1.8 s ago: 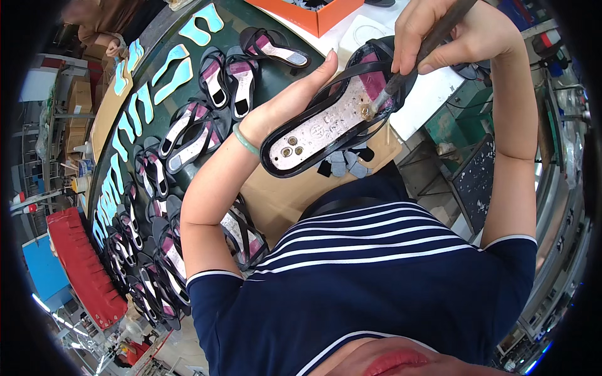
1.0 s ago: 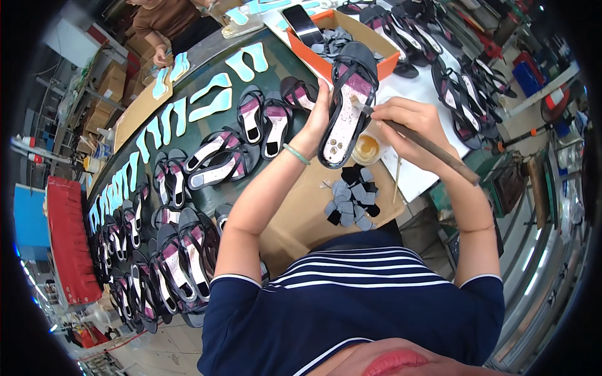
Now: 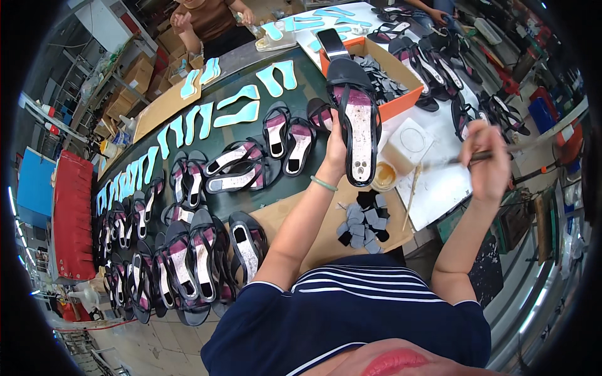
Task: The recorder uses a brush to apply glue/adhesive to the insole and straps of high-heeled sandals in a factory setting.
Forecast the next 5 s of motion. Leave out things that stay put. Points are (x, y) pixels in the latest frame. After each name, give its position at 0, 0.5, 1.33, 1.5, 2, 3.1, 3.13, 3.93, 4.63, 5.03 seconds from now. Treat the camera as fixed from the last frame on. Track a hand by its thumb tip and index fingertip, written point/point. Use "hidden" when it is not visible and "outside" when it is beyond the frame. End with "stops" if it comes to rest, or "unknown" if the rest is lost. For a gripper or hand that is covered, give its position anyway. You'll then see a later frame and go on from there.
black strappy high-heeled sandal: (358, 120) (371, 105) (370, 118) (370, 118) (371, 119) (370, 127) (371, 127) (372, 130) (378, 122) (377, 122)
long-handled glue brush: (466, 160) (423, 161) (446, 175) (447, 173) (447, 173) (445, 170) stops
left hand: (331, 111)/(368, 110) (350, 105)/(365, 96) (338, 129)/(337, 114) (337, 130)/(337, 117) (330, 129)/(336, 123) (336, 144)/(337, 124) (335, 142)/(336, 125) (327, 141)/(337, 130) (335, 122)/(332, 116) (334, 121)/(333, 115)
right hand: (499, 130)/(481, 147) (382, 163)/(402, 133) (414, 177)/(425, 133) (414, 178)/(426, 134) (416, 178)/(426, 135) (407, 177)/(420, 140) stops

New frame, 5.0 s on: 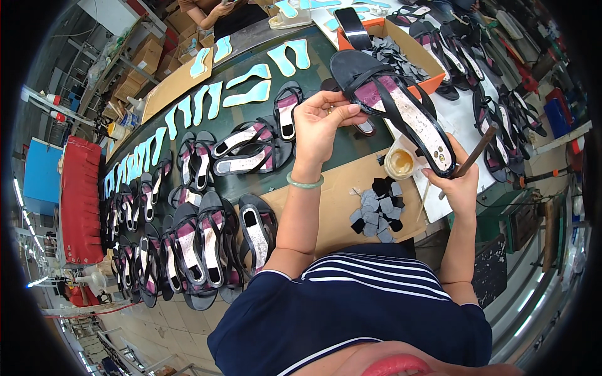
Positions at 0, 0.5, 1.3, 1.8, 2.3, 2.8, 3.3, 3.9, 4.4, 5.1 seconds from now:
long-handled glue brush: (468, 164) (469, 166) (462, 178) (462, 180) (467, 167) (462, 172) (466, 171) (469, 169) (471, 168) (447, 170)
left hand: (352, 105)/(351, 98) (343, 98)/(350, 99) (343, 100)/(350, 94) (347, 105)/(350, 96) (361, 109)/(355, 86) (354, 103)/(345, 98) (347, 105)/(346, 109) (351, 109)/(351, 109) stops

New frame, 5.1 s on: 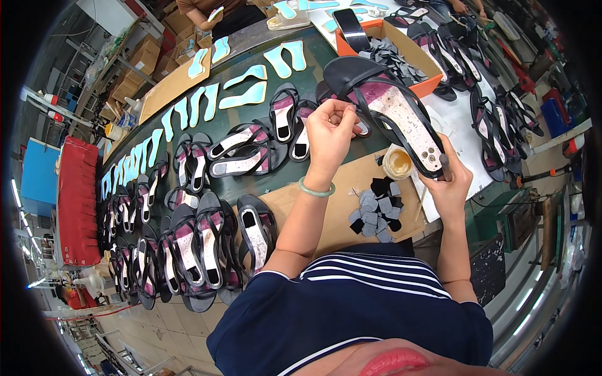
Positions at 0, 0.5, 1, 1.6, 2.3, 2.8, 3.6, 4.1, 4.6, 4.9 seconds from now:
black strappy high-heeled sandal: (391, 112) (395, 101) (351, 99) (344, 96) (283, 108) (309, 114) (390, 120) (369, 120) (359, 101) (357, 93)
long-handled glue brush: (445, 169) (454, 156) (457, 154) (474, 176) (394, 189) (419, 171) (447, 160) (437, 152) (476, 151) (470, 136)
small black heel pad: hidden hidden hidden hidden hidden hidden (408, 153) (403, 149) (445, 134) (424, 135)
left hand: (351, 106)/(352, 110) (325, 105)/(336, 105) (316, 100)/(361, 91) (307, 97)/(347, 88) (248, 108)/(280, 87) (276, 114)/(316, 103) (351, 112)/(406, 123) (332, 123)/(385, 124) (323, 99)/(368, 99) (324, 87)/(362, 86)
right hand: (420, 168)/(440, 132) (413, 162)/(430, 129) (423, 152)/(428, 130) (496, 164)/(471, 150) (395, 195)/(394, 191) (413, 181)/(413, 179) (420, 158)/(416, 153) (415, 148)/(411, 148) (453, 140)/(455, 135) (435, 140)/(434, 134)

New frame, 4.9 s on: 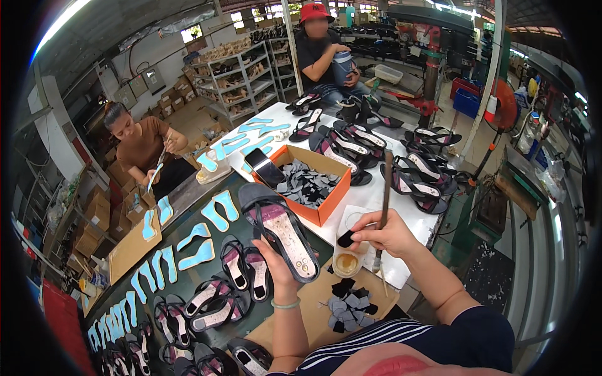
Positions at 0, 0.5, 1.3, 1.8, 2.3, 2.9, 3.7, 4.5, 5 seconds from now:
black strappy high-heeled sandal: (281, 232) (289, 230) (293, 237) (247, 255) (267, 217) (278, 217) (281, 218) (287, 221) (287, 221)
long-handled glue brush: (384, 214) (326, 211) (315, 235) (431, 225) (447, 219) (454, 214) (456, 217) (456, 220) (440, 220)
small black heel pad: (346, 239) (319, 257) (308, 267) (263, 269) (281, 224) (294, 226) (294, 223) (302, 230) (302, 230)
left hand: (254, 239)/(283, 224) (256, 228)/(287, 208) (261, 231)/(296, 215) (225, 251)/(254, 236) (248, 212)/(268, 205) (261, 216)/(265, 219) (266, 214)/(280, 214) (273, 216)/(269, 220) (213, 210)/(213, 202)
right hand: (356, 237)/(354, 232) (328, 248)/(326, 242) (317, 249)/(316, 237) (426, 196)/(424, 213) (444, 201)/(440, 220) (446, 204)/(441, 223) (448, 205)/(442, 222) (453, 203)/(447, 218) (428, 216)/(423, 228)

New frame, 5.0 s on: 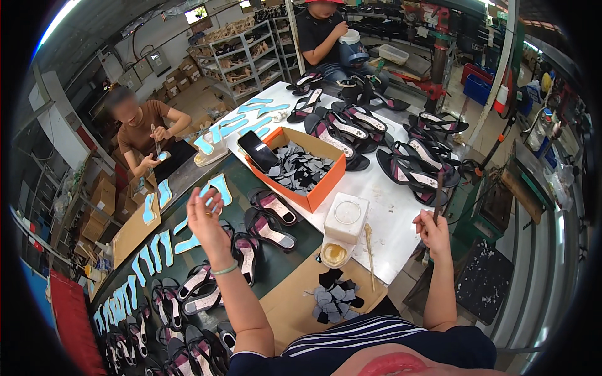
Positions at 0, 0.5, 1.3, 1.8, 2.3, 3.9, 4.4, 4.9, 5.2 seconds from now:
long-handled glue brush: (435, 216) (410, 231) (410, 235) (406, 235) (404, 235) (408, 232) (402, 232) (446, 201) (451, 189)
left hand: (197, 199)/(199, 190) (172, 213)/(185, 211) unknown
right hand: (423, 211)/(416, 223) (403, 231)/(403, 241) (401, 235)/(407, 246) (398, 235)/(405, 247) (398, 235)/(405, 247) (400, 232)/(409, 246) (400, 236)/(407, 246) (440, 185)/(441, 187) (436, 181)/(440, 178)

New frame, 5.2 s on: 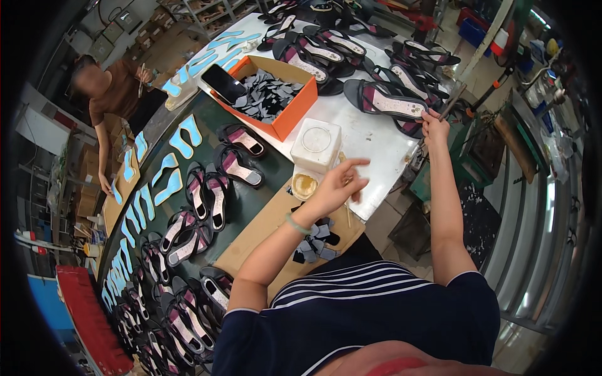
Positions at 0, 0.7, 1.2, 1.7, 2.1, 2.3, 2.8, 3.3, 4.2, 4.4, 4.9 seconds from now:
long-handled glue brush: (438, 122) (379, 168) (324, 160) (343, 161) (353, 194) (346, 172) (290, 151) (280, 176) stops
black strappy high-heeled sandal: (388, 101) (200, 155) (181, 185) (193, 184) (206, 184) (228, 177) (245, 175) stops
left hand: (366, 182)/(368, 166) (170, 173)/(190, 143) (152, 213)/(161, 184) (163, 203)/(174, 177) (182, 193)/(193, 173) (199, 181)/(218, 164) (213, 177)/(241, 156) (214, 179)/(239, 159) (214, 181)/(236, 164) (213, 181)/(236, 164) (212, 183)/(239, 160)
right hand: (422, 111)/(426, 109) (369, 151)/(349, 163) (302, 171)/(310, 177) (316, 172)/(319, 174) (347, 183)/(345, 188) (352, 161)/(340, 168) (258, 160)/(254, 155) (261, 175)/(251, 166) (253, 179)/(244, 169) (254, 179)/(245, 169) (261, 173)/(252, 164)

